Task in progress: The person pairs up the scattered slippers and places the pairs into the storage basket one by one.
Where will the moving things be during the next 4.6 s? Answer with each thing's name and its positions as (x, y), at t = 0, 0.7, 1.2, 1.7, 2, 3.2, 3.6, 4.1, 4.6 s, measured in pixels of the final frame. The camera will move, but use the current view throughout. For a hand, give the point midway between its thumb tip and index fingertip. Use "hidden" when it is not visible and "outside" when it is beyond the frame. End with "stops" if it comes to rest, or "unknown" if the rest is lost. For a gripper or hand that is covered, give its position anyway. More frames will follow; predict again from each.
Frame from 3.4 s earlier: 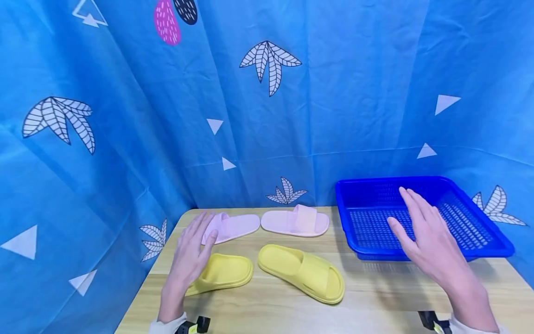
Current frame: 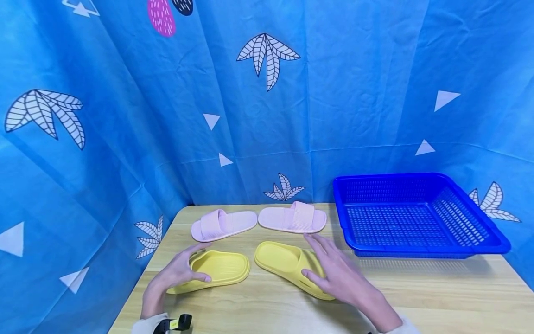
yellow slipper: (207, 269) (207, 269) (206, 270) (206, 270) (206, 270) (214, 257) (215, 249) (227, 230) (241, 223)
yellow slipper: (296, 268) (296, 268) (296, 267) (296, 267) (295, 267) (303, 256) (314, 245) (335, 231) (350, 224)
left hand: (207, 262) (205, 267) (203, 270) (204, 271) (204, 270) (210, 254) (212, 248) (222, 230) (233, 224)
right hand: (301, 254) (299, 261) (299, 266) (299, 271) (300, 270) (310, 260) (322, 249) (342, 237) (356, 232)

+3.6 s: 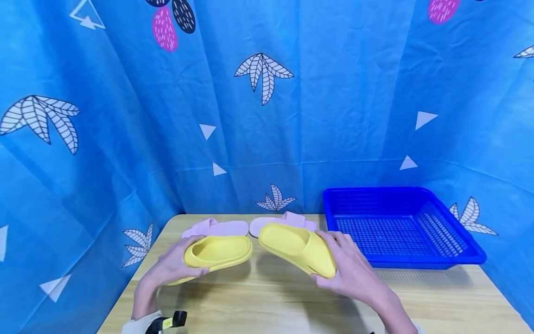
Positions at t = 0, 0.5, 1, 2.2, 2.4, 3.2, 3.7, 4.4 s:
yellow slipper: (208, 255) (220, 237) (233, 230) (252, 226) (252, 226) (263, 228) (267, 231) (275, 235)
yellow slipper: (305, 250) (324, 237) (338, 231) (358, 231) (361, 230) (354, 239) (349, 242) (342, 244)
left hand: (203, 255) (215, 236) (226, 231) (242, 227) (243, 228) (253, 229) (257, 233) (262, 235)
right hand: (312, 256) (331, 244) (344, 239) (364, 240) (368, 239) (364, 246) (360, 249) (356, 251)

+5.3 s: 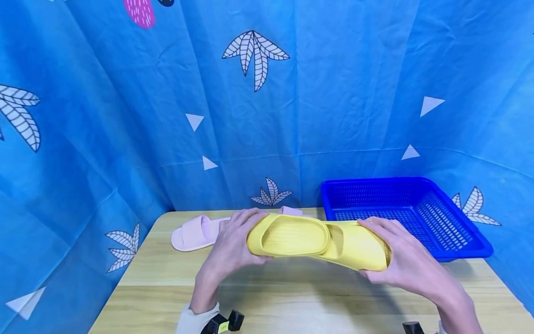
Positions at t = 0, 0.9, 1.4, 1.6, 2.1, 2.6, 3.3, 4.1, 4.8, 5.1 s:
yellow slipper: (281, 236) (287, 237) (288, 237) (289, 238) (293, 240) (294, 240) (293, 242) (296, 243) (301, 245) (302, 244)
yellow slipper: (342, 244) (340, 245) (338, 245) (337, 245) (337, 245) (336, 245) (336, 245) (334, 247) (326, 247) (326, 246)
left hand: (267, 238) (274, 239) (277, 239) (280, 240) (284, 241) (286, 242) (285, 243) (289, 245) (294, 247) (297, 247)
right hand: (356, 250) (355, 250) (353, 250) (352, 250) (350, 250) (350, 251) (348, 251) (345, 252) (337, 252) (336, 251)

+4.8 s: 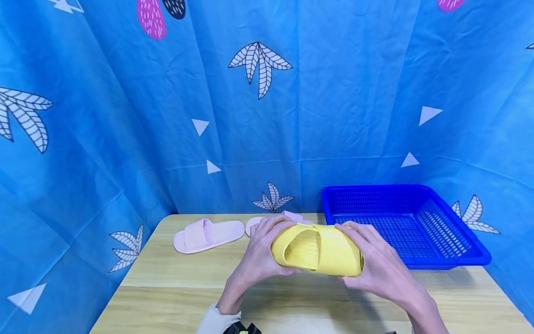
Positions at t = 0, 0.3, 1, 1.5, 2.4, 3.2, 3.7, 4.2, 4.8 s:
right hand: (337, 254) (335, 254) (333, 253) (333, 252) (362, 242) (398, 245) (409, 247) (416, 254) (418, 258)

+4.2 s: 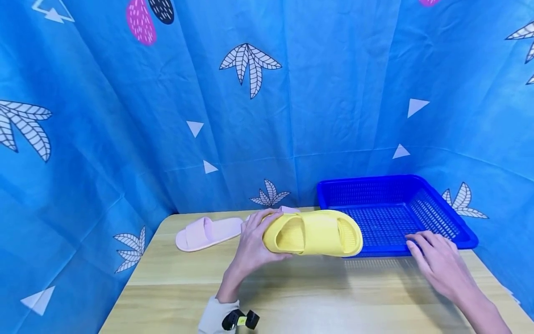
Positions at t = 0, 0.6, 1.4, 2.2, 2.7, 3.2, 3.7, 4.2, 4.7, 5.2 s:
yellow slipper: (295, 234) (300, 235) (319, 223) (333, 213) (347, 207) (361, 201) (377, 204) (378, 214) (377, 221) (378, 230)
yellow slipper: (317, 234) (322, 233) (341, 220) (356, 205) (372, 199) (387, 193) (406, 198) (404, 210) (404, 221) (403, 231)
left hand: (284, 236) (288, 236) (303, 228) (318, 217) (331, 209) (345, 203) (362, 205) (368, 211) (373, 218) (372, 228)

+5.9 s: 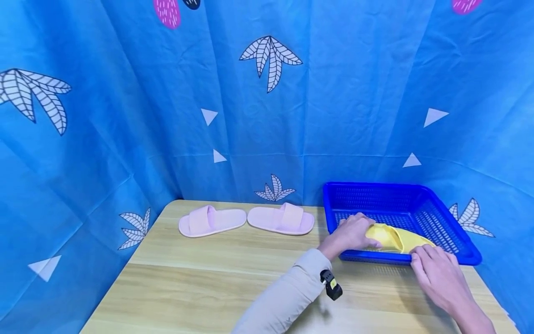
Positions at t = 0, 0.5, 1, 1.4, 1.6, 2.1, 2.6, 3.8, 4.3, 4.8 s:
left hand: (378, 235) (374, 231) (368, 232) (359, 232) (353, 232) (336, 234) (317, 231) (277, 226) (262, 221) (241, 221)
right hand: (411, 257) (412, 257) (411, 257) (412, 257) (411, 256) (410, 257) (410, 255) (373, 232) (353, 226) (335, 223)

